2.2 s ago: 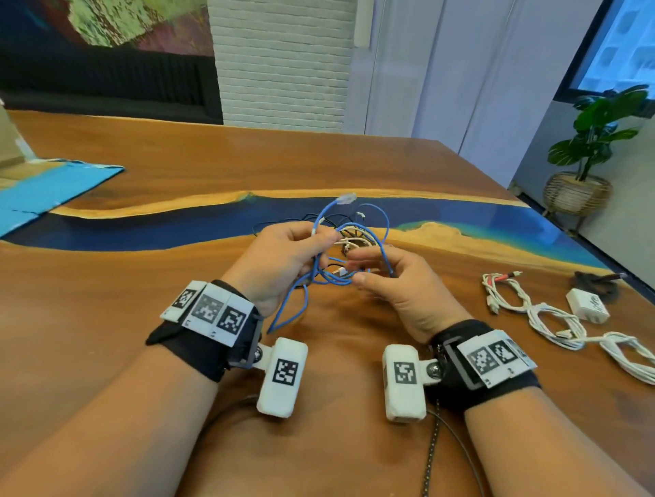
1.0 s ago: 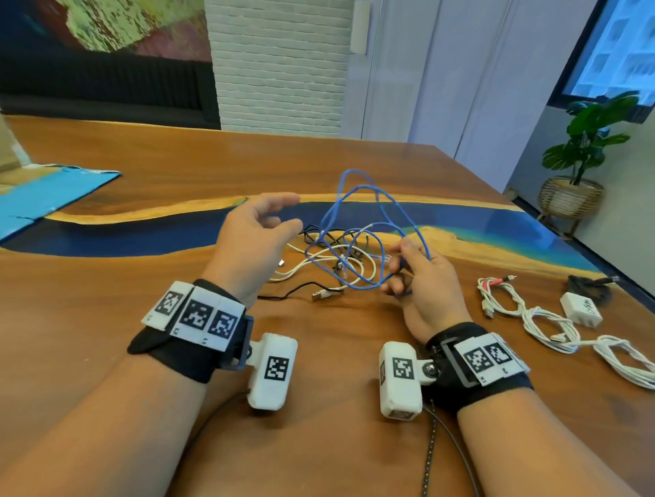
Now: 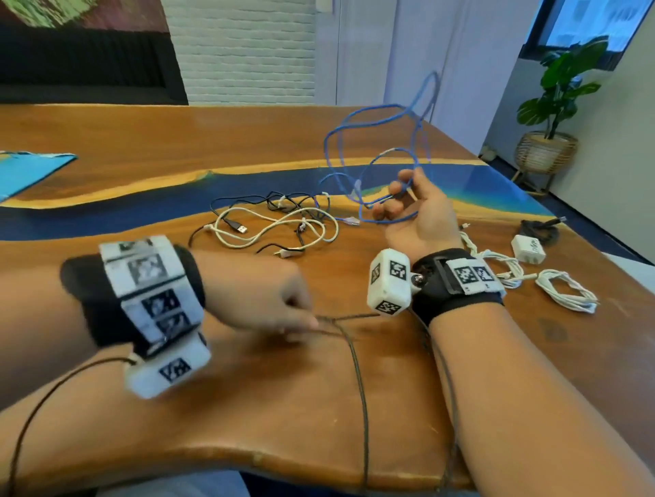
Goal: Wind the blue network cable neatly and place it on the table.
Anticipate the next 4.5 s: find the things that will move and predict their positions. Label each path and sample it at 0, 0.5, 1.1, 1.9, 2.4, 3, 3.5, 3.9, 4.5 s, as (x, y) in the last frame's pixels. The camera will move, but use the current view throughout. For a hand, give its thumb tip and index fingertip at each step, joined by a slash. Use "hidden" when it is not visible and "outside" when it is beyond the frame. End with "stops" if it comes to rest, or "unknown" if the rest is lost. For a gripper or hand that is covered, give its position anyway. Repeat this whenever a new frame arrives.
blue network cable: (381, 156) (340, 203) (385, 196) (371, 197) (360, 211) (383, 214) (308, 221) (330, 211) (359, 214)
black braided cable: (350, 343) (284, 328) (286, 350) (288, 280) (317, 273) (275, 272) (249, 144) (263, 180) (293, 232)
left hand: (322, 327)/(291, 339) (282, 150)/(286, 173) (331, 274)/(288, 286) (283, 176)/(271, 185) (281, 171)/(311, 168) (295, 239)/(282, 248) (254, 41)/(269, 26) (269, 122)/(286, 118) (293, 138)/(295, 152)
right hand: (414, 172)/(401, 179) (329, 187)/(316, 212) (354, 191)/(367, 193) (334, 195)/(335, 204) (322, 198)/(325, 217) (331, 194)/(335, 204) (254, 255)/(236, 246) (294, 226)/(291, 230) (312, 201)/(305, 205)

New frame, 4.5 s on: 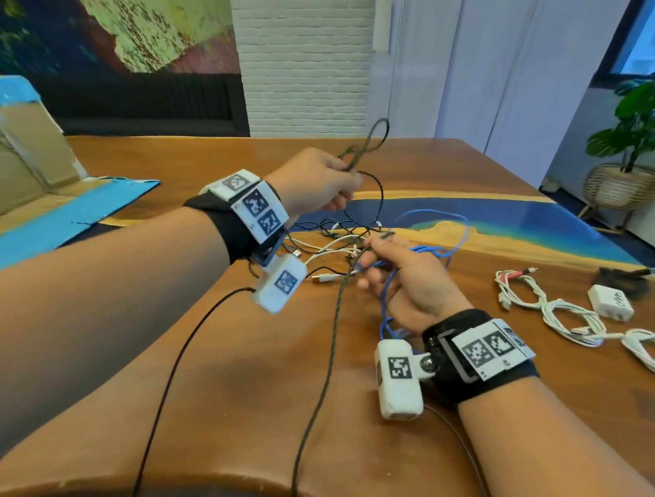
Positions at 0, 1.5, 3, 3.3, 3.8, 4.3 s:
blue network cable: (420, 254) (432, 254) (367, 262) (425, 251) (429, 249) (404, 249)
black braided cable: (350, 266) (365, 301) (339, 234) (340, 287) (349, 272) (342, 240)
left hand: (358, 178)/(357, 190) (371, 287)/(350, 295) (352, 163)/(346, 171) (343, 244)/(336, 245) (363, 226)/(357, 235) (337, 184)/(340, 192)
right hand: (372, 238)/(365, 241) (424, 217)/(404, 208) (313, 277)/(317, 288) (396, 221)/(378, 222) (401, 221)/(390, 211) (352, 240)/(341, 251)

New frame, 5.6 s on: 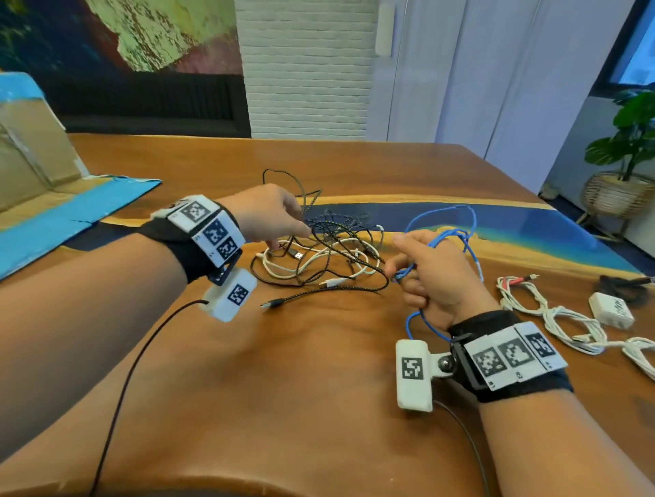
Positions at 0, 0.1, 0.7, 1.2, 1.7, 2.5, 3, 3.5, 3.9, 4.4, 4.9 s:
blue network cable: (442, 244) (451, 244) (386, 274) (383, 253) (345, 253) (342, 266) (366, 259) (348, 260) (319, 252) (321, 248) (351, 248)
black braided cable: (322, 241) (321, 254) (323, 302) stops
left hand: (313, 229)/(297, 225) (305, 207)/(297, 207) (397, 248)/(394, 259) (367, 268)/(373, 261) (281, 203)/(290, 228) (308, 221)/(319, 235) (259, 190)/(272, 207) (301, 213)/(310, 229) (261, 196)/(276, 210) (262, 193)/(285, 197) (265, 206)/(278, 194)
right hand: (397, 235)/(402, 246) (418, 224)/(422, 238) (384, 228)/(358, 286) (363, 254)/(347, 276) (469, 226)/(449, 227) (365, 256)/(361, 270) (461, 235)/(448, 242) (424, 226)/(411, 226) (408, 228)/(406, 221) (377, 240)/(366, 253) (481, 218)/(470, 211)

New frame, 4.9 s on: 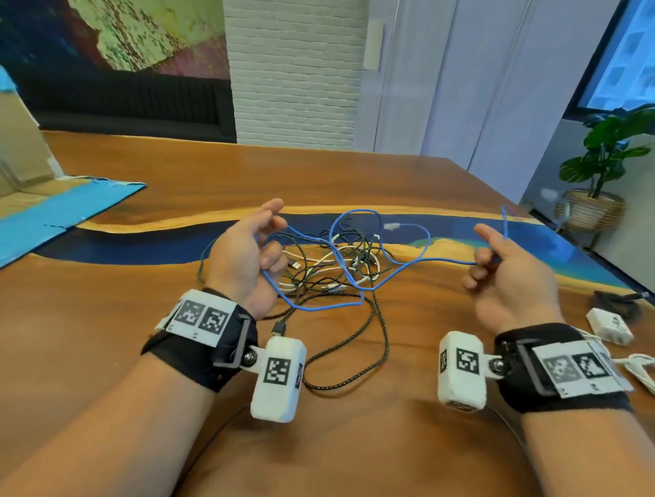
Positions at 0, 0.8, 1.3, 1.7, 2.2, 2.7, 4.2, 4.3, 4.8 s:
blue network cable: (358, 261) (335, 300) (376, 279) (364, 281) (366, 266) (364, 274) (358, 285) (354, 286) (355, 301)
left hand: (268, 216)/(283, 203) (337, 236)/(366, 221) (314, 225)/(304, 245) (265, 180)/(261, 211) (303, 200)/(325, 239) (337, 274)/(348, 278) (327, 248)/(321, 271) (324, 245)/(316, 268) (356, 257)/(365, 266)
right hand: (490, 233)/(477, 225) (372, 282)/(366, 248) (467, 223)/(462, 241) (442, 249)/(443, 243) (458, 235)/(403, 266) (416, 232)/(387, 246) (461, 231)/(463, 217) (485, 229)/(487, 215) (405, 236)/(410, 203)

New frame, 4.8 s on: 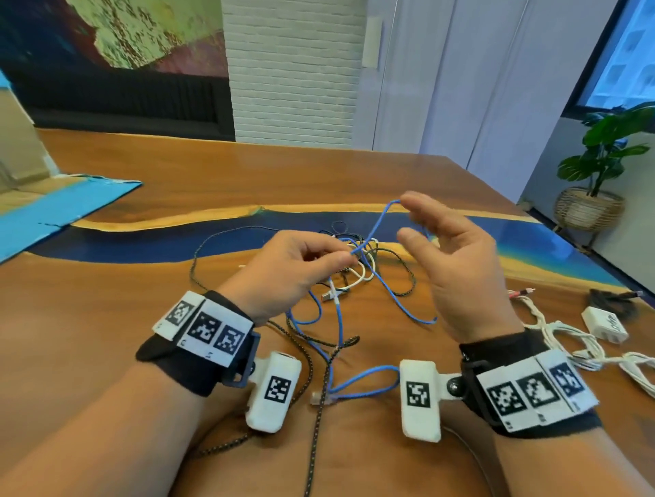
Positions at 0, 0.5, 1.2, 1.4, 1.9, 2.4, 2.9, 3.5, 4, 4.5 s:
blue network cable: (348, 299) (371, 324) (357, 292) (356, 294) (361, 300) (370, 300) (358, 321) (357, 302) (330, 292) (346, 329)
left hand: (350, 255)/(358, 265) (322, 247)/(324, 272) (246, 177)/(262, 201) (248, 183)/(264, 204) (288, 228)/(304, 207) (309, 225)/(323, 241) (311, 209)/(299, 173) (270, 186)/(277, 212) (202, 180)/(238, 163) (330, 246)/(350, 260)
right hand: (399, 234)/(403, 201) (472, 204)/(460, 212) (462, 236)/(445, 235) (430, 242)/(414, 237) (410, 253)/(389, 245) (469, 256)/(479, 242) (419, 222)/(396, 236) (465, 229)/(447, 220) (386, 289)/(363, 299) (385, 253)/(378, 261)

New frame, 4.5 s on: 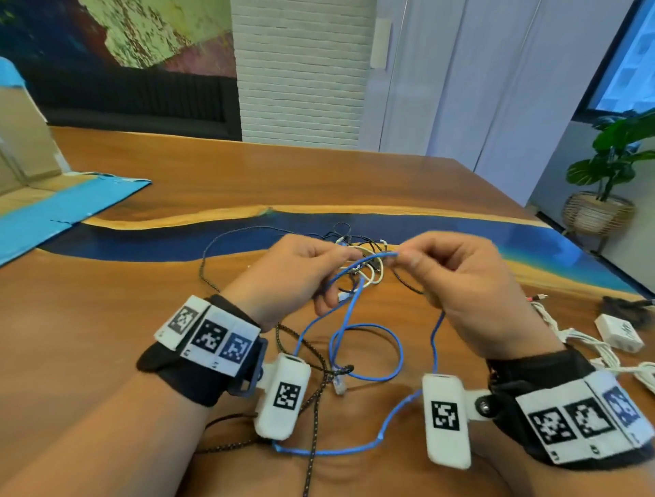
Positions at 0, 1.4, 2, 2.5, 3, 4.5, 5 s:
blue network cable: (358, 333) (370, 325) (341, 326) (396, 271) (333, 253) (336, 226) (327, 285)
left hand: (343, 248)/(363, 263) (359, 252)/(354, 285) (323, 216)/(339, 212) (355, 232)/(365, 276) (285, 192)/(320, 195) (290, 179)/(333, 187) (336, 253)/(349, 261)
right hand: (400, 257)/(392, 265) (442, 236)/(433, 218) (334, 307)/(315, 320) (464, 226)/(460, 208) (374, 296)/(343, 280) (428, 252)/(406, 251) (336, 340)/(332, 346)

